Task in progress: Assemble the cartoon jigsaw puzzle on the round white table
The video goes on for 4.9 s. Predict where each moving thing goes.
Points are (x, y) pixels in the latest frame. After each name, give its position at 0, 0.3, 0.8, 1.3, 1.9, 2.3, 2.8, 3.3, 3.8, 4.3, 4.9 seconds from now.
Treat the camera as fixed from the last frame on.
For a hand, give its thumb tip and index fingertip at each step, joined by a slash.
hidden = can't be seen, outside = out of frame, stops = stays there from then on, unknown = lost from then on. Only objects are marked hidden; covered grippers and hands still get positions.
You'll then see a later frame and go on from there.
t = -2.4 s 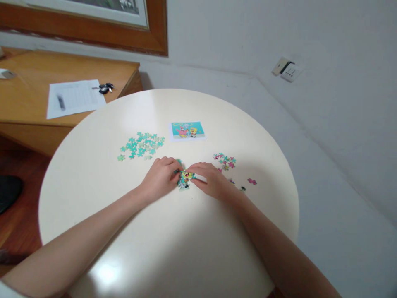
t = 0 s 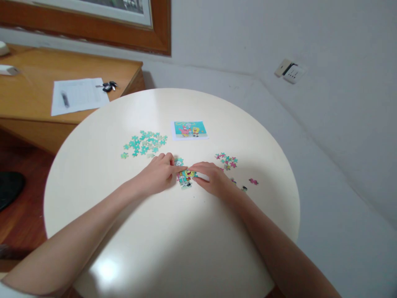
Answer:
left hand: (172, 174)/(188, 169) (176, 175)/(187, 171) (175, 177)/(187, 171) (176, 179)/(187, 174) (177, 181)/(190, 171) (178, 178)/(192, 173) (172, 172)/(182, 167) (171, 176)/(182, 165) (172, 176)/(182, 165) (172, 176)/(183, 165) (174, 168)/(180, 162)
right hand: (194, 177)/(186, 171) (195, 177)/(187, 171) (201, 169)/(192, 166) (207, 165)/(197, 162) (208, 165)/(197, 164) (195, 172)/(185, 163) (179, 176)/(174, 157) stops

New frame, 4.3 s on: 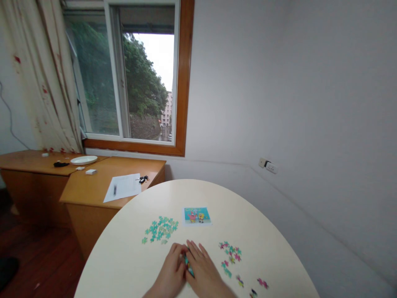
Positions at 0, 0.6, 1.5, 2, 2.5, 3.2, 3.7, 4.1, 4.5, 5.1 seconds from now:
left hand: (181, 266)/(191, 254) (184, 256)/(188, 249) (182, 275)/(184, 266) (163, 269)/(166, 266) (165, 269)/(168, 267) outside outside/(194, 280) (170, 281)/(173, 278) (174, 292)/(178, 293) (175, 292)/(180, 291)
right hand: (186, 269)/(182, 249) (185, 268)/(183, 246) outside/(186, 279) outside/(177, 287) outside/(182, 282) (239, 267)/(236, 252) (223, 282)/(216, 261) (224, 282)/(217, 263) (224, 283)/(216, 264) (225, 286)/(216, 268)

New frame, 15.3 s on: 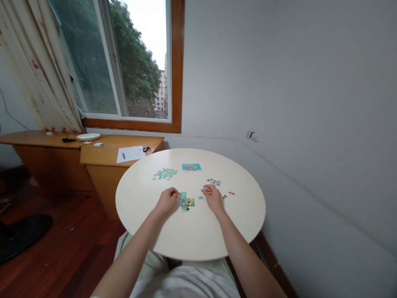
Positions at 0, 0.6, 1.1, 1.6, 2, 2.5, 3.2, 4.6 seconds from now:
pink jigsaw piece: (203, 191) (201, 192) (201, 191) (200, 193) (190, 196) (185, 199) (180, 196) (180, 199)
left hand: (174, 195)/(179, 196) (174, 193)/(177, 192) (177, 191)/(177, 195) (181, 193)/(181, 193) (185, 195)/(185, 191) (187, 200)/(186, 199) (179, 192)/(179, 194) (182, 195)/(180, 195)
right hand: (204, 191)/(203, 188) (202, 191)/(202, 189) (202, 189)/(202, 188) (199, 189)/(198, 187) (190, 198)/(189, 192) (187, 202)/(187, 197) (190, 197)/(190, 196) (193, 197)/(192, 196)

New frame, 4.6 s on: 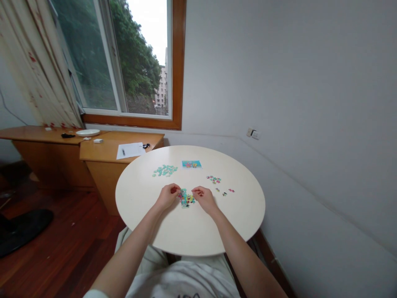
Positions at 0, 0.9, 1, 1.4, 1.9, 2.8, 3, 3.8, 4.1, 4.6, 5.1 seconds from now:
right hand: (193, 193)/(192, 193) (193, 194)/(191, 193) (193, 194)/(192, 193) (193, 193)/(192, 193) (194, 193)/(192, 193) (194, 193)/(192, 193) (194, 193)/(193, 193) (192, 195)/(188, 195) (186, 202)/(182, 198) stops

